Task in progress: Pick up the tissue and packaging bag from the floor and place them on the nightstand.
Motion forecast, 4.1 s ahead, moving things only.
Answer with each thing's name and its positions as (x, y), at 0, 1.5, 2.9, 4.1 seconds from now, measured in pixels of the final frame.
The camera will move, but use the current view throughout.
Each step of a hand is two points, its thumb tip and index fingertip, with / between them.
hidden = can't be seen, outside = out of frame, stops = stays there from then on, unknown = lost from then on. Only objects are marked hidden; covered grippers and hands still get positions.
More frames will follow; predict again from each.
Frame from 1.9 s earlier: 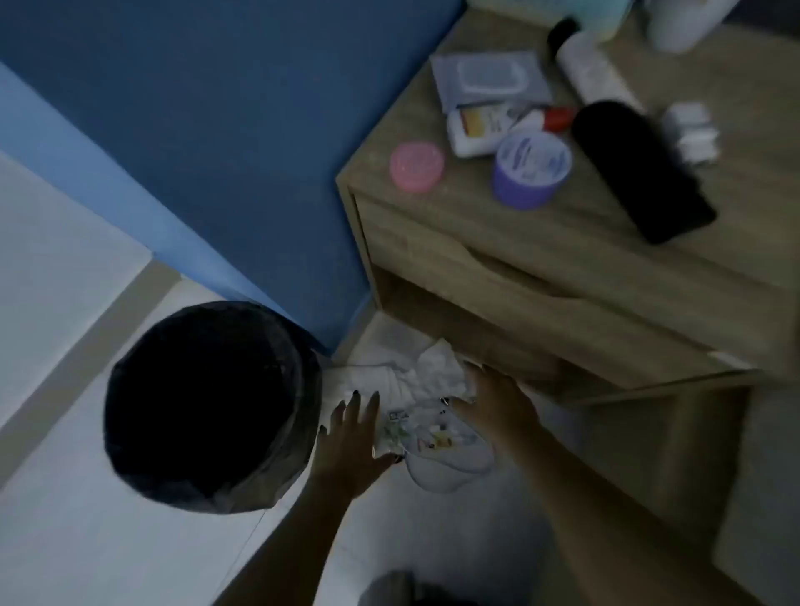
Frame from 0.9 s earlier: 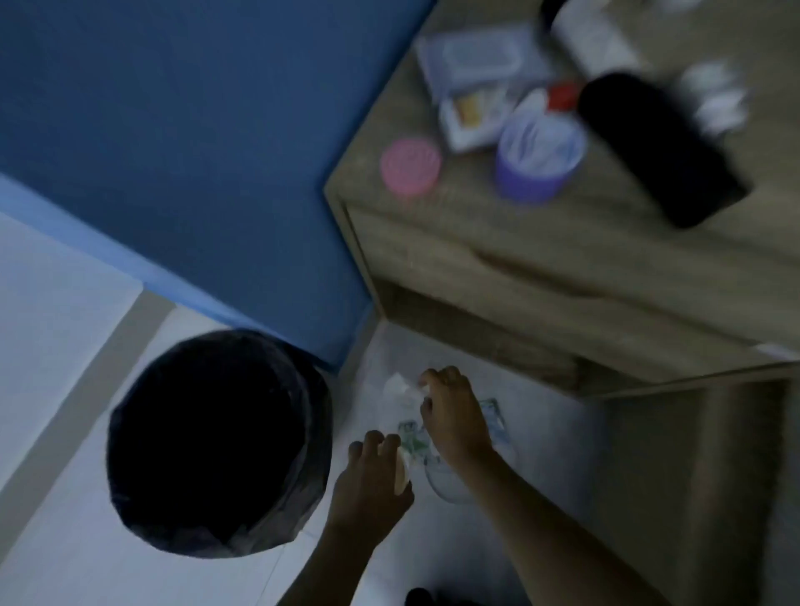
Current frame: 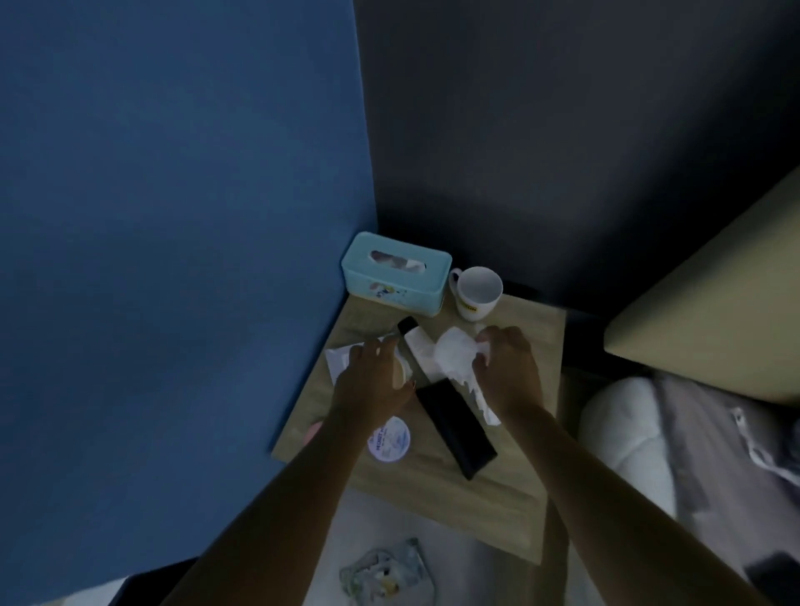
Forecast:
crumpled white tissue: (461, 359) hidden (479, 361) (479, 361)
colorful flat packaging bag: (385, 574) (385, 574) outside (388, 318)
white charging cable: (412, 587) (412, 587) (408, 603) (459, 404)
left hand: (413, 380)/(393, 333) outside/(340, 578) outside (347, 342)/(349, 342)
right hand: (482, 355)/(483, 332) outside/(419, 562) (447, 590)/(445, 599) (511, 362)/(503, 359)

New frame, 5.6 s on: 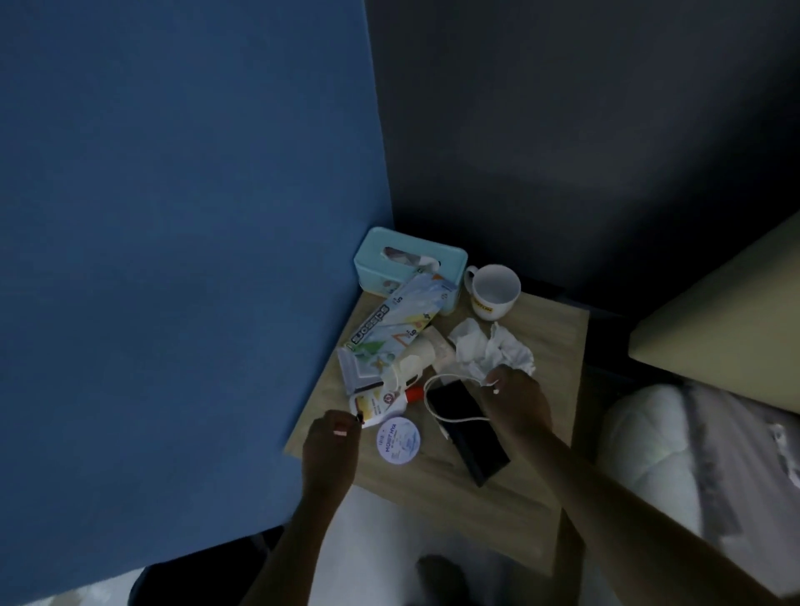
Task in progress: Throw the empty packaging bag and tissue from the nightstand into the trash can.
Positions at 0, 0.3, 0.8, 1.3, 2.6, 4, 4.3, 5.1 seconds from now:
crumpled white tissue: (490, 352) (479, 364) (489, 380) (476, 379) (476, 379) (476, 379) (476, 379) (489, 372)
colorful flat packaging bag: (400, 319) (400, 319) (400, 319) (396, 315) (263, 581) hidden (213, 572) (213, 572)
small pale paper cup: (414, 360) (414, 360) (414, 360) (407, 354) outside hidden hidden hidden
left hand: (349, 429)/(355, 424) (355, 430)/(359, 431) (403, 521)/(399, 520) (414, 384)/(383, 374) outside outside (307, 520)/(302, 519) (418, 465)/(361, 459)
right hand: (485, 381)/(486, 379) (488, 368)/(486, 376) (482, 399)/(488, 409) (413, 313)/(427, 306) outside (257, 588)/(260, 575) (385, 481)/(386, 468) (482, 366)/(490, 340)

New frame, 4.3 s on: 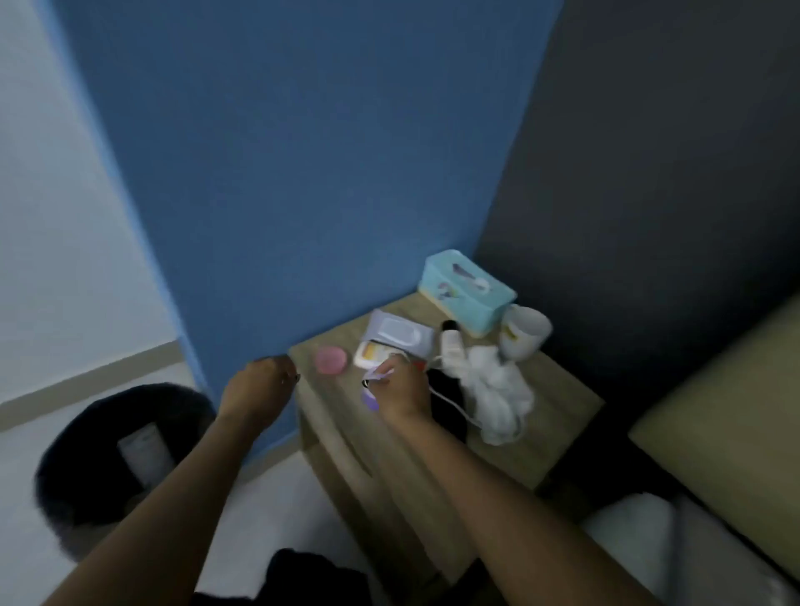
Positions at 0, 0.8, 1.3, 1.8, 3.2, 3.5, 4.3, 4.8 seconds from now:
crumpled white tissue: (496, 391) (495, 390) (497, 385) (508, 315) (168, 465) (179, 459) stops
left hand: (294, 372)/(288, 374) (397, 408)/(356, 375) (402, 413)/(352, 385) (401, 413)/(353, 386) (75, 481)/(45, 480) (72, 500)/(39, 480) (102, 459)/(99, 446) (226, 440)/(225, 426)
right hand: (370, 382)/(376, 377) (494, 379)/(510, 367) (512, 358)/(510, 355) (518, 299)/(524, 297) (146, 432)/(152, 429) (161, 446)/(172, 434) (228, 449)/(224, 444) (382, 446)/(389, 432)

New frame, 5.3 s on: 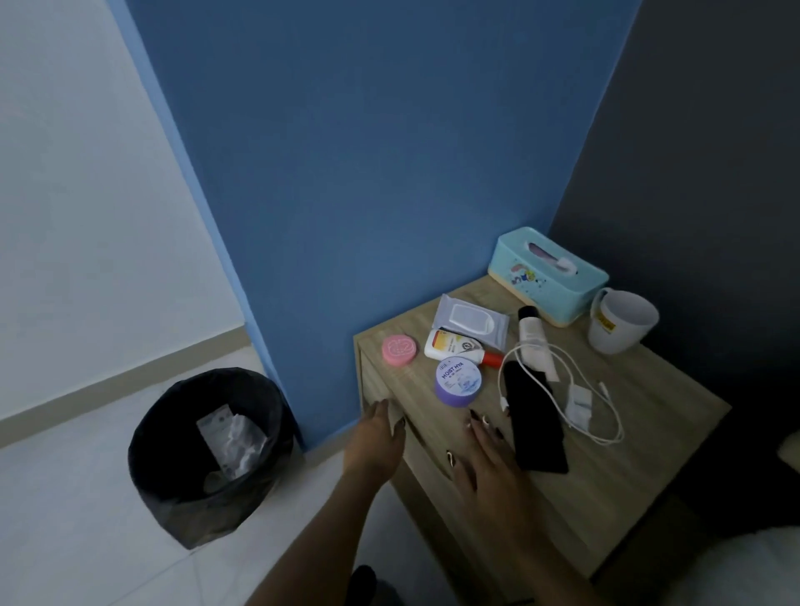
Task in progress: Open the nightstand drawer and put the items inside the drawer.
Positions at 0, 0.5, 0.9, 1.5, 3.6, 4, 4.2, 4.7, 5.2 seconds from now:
wooden nightstand drawer: (415, 456) (415, 456) (424, 470) (370, 521) (337, 534) stops
round purple jar: (458, 381) (458, 381) (458, 381) (458, 381) (356, 390) (345, 411) (340, 421) (328, 444) (328, 444)
left hand: (402, 417)/(384, 395) (420, 425)/(383, 389) (420, 423)/(377, 399) (349, 471)/(310, 440) (276, 408)/(262, 401) stops
right hand: (457, 460)/(465, 430) (457, 457)/(467, 423) (459, 457)/(469, 424) (459, 460)/(468, 425) (333, 404)/(357, 353) unknown

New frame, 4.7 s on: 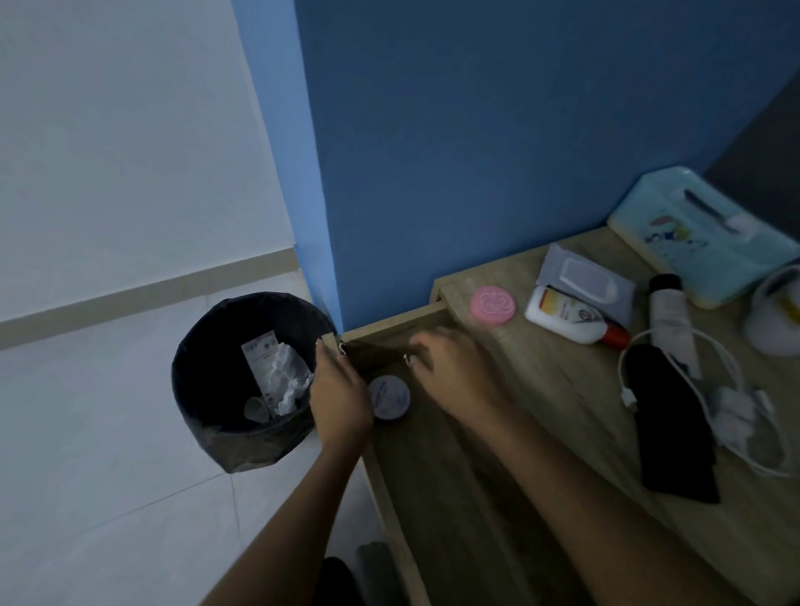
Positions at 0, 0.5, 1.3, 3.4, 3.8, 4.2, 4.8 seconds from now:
small round pink tin: (491, 305) (488, 303) (431, 376) (438, 379) stops
long black pouch: (671, 424) (671, 424) (671, 424) (694, 396) (465, 439) (415, 473) (407, 467)
left hand: (338, 352)/(323, 340) (343, 348)/(327, 336) (341, 352)/(321, 337) (348, 350)/(347, 355) (344, 352)/(336, 348) stops
right hand: (413, 353)/(411, 331) (480, 309)/(488, 283) (418, 384)/(431, 349) (697, 412)/(718, 372) (460, 477)/(488, 409) (415, 505)/(425, 446) (406, 509)/(413, 444)

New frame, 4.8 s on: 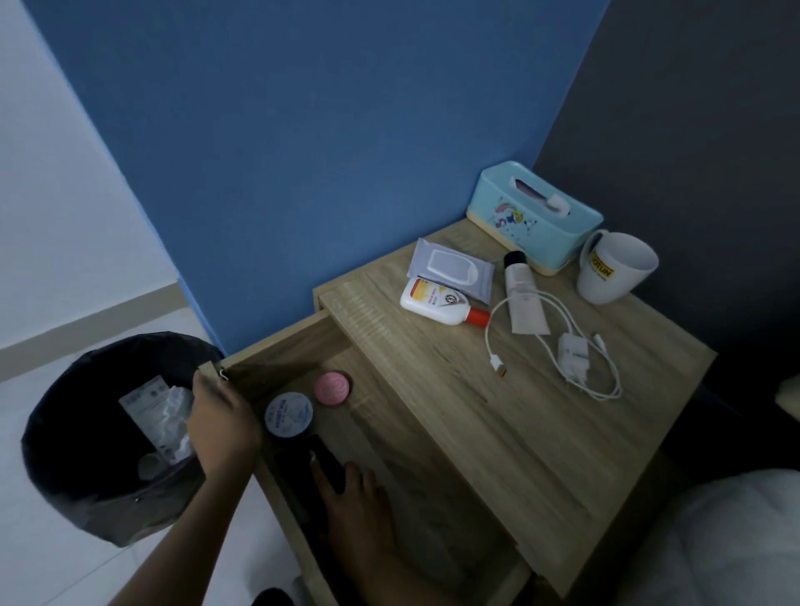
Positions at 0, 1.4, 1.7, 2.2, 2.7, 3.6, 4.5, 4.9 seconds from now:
wooden nightstand drawer: (288, 519) (288, 519) (288, 519) (288, 519) (288, 519) (304, 523) (375, 482) (400, 431)
long black pouch: (312, 481) (326, 493) (326, 493) (326, 493) (326, 493) (326, 493) (326, 493) hidden
lavender wet wipes pack: (451, 269) (442, 262) (432, 241) (338, 398) (353, 429) (366, 447) (366, 447) hidden
left hand: (216, 381)/(210, 381) (268, 387)/(248, 351) (269, 388)/(250, 357) (268, 397)/(247, 360) (273, 395)/(249, 360) (247, 403)/(194, 382) (311, 364)/(285, 346) (342, 337)/(320, 323)
right hand: (314, 523)/(314, 456) (448, 287)/(445, 243) (431, 270)/(440, 208) (326, 429)/(355, 368) (345, 471)/(366, 420) (432, 393)/(430, 367) stops

